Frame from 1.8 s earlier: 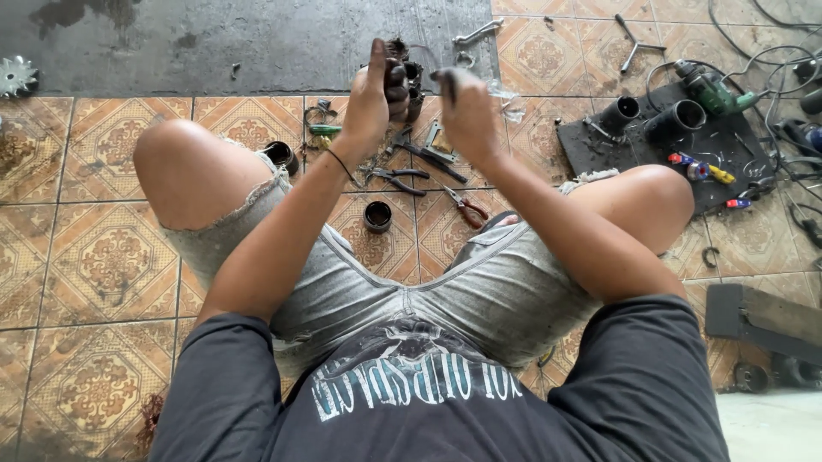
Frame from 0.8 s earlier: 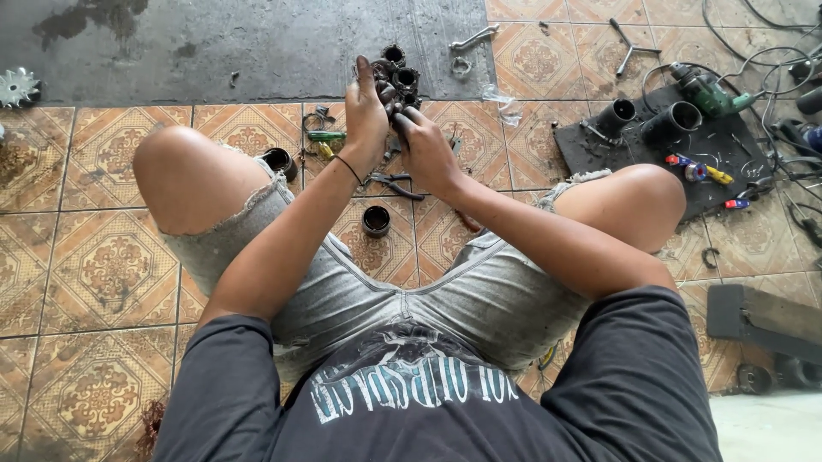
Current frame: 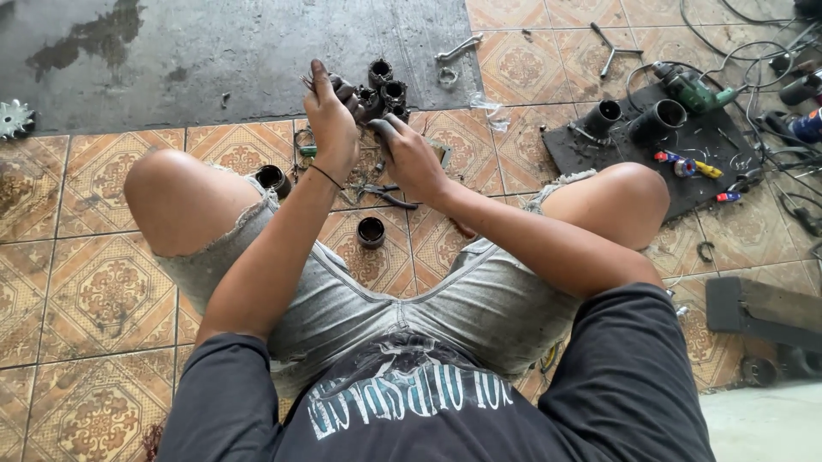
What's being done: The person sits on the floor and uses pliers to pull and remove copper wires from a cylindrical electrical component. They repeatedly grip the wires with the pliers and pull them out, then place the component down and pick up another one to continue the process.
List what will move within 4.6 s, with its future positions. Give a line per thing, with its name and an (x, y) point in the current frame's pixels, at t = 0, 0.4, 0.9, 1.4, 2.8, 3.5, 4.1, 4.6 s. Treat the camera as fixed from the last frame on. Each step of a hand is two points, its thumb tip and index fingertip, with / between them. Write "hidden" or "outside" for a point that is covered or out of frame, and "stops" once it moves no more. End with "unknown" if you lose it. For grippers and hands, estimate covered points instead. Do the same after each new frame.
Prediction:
bundle of copper wire: (349, 100) (343, 92) (388, 123) (386, 136) (390, 132) (393, 107) (372, 68) (327, 55)
left hand: (316, 63)/(337, 86) (341, 63)/(358, 97) (382, 101)/(382, 126) (387, 91)/(391, 147) (393, 122)/(401, 142) (396, 108)/(396, 128) (371, 75)/(379, 84) (322, 62)/(331, 74)
right hand: (381, 140)/(367, 123) (377, 150)/(359, 141) (397, 149)/(383, 145) (398, 135)/(384, 127) (409, 120)/(398, 116) (412, 104)/(394, 86) (405, 109)/(397, 91) (402, 112)/(392, 105)

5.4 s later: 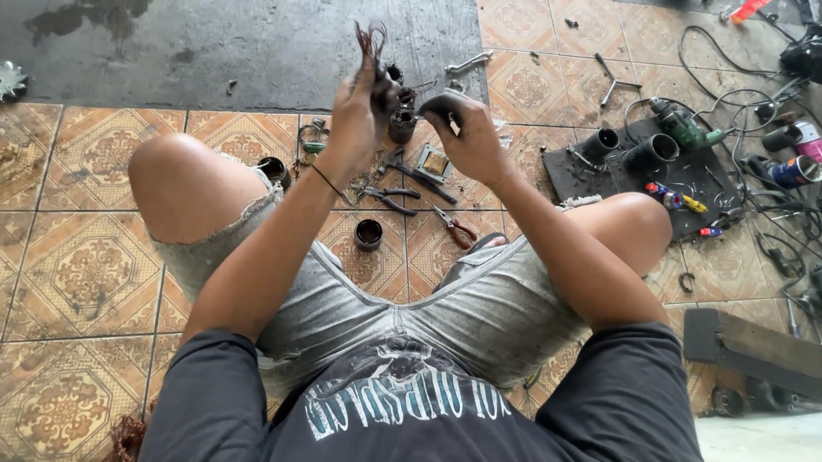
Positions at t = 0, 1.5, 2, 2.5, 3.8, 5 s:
bundle of copper wire: (372, 54) (344, 40) (375, 40) (369, 55) (441, 146) (412, 160)
left hand: (368, 64)/(380, 76) (339, 56)/(354, 55) (377, 56)/(373, 64) (373, 65)/(384, 77) (425, 147)/(430, 166) (411, 175)/(413, 160)
right hand: (431, 115)/(421, 111) (422, 105)/(407, 94) (432, 107)/(416, 99) (441, 110)/(426, 108) (438, 132)/(434, 134) (433, 157)/(425, 154)

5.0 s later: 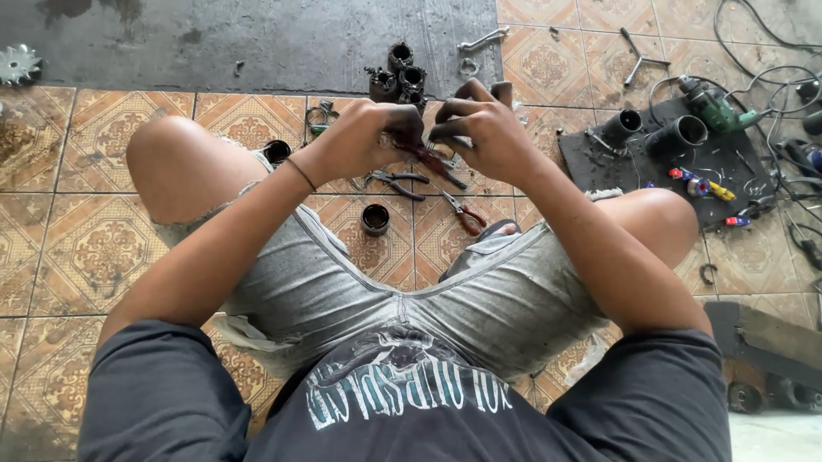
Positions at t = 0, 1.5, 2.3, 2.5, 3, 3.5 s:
bundle of copper wire: (417, 146) (427, 106) (432, 164) (444, 160) outside (375, 37)
left hand: (416, 162)/(418, 146) (404, 106)/(414, 100) (417, 150)/(418, 159) (420, 148)/(435, 146) (382, 33)/(375, 9) (360, 71)/(353, 55)
right hand: (440, 143)/(431, 140) (435, 124)/(429, 133) (427, 157)/(425, 142) (445, 140)/(438, 131) (431, 21)/(409, 10) (366, 57)/(373, 52)

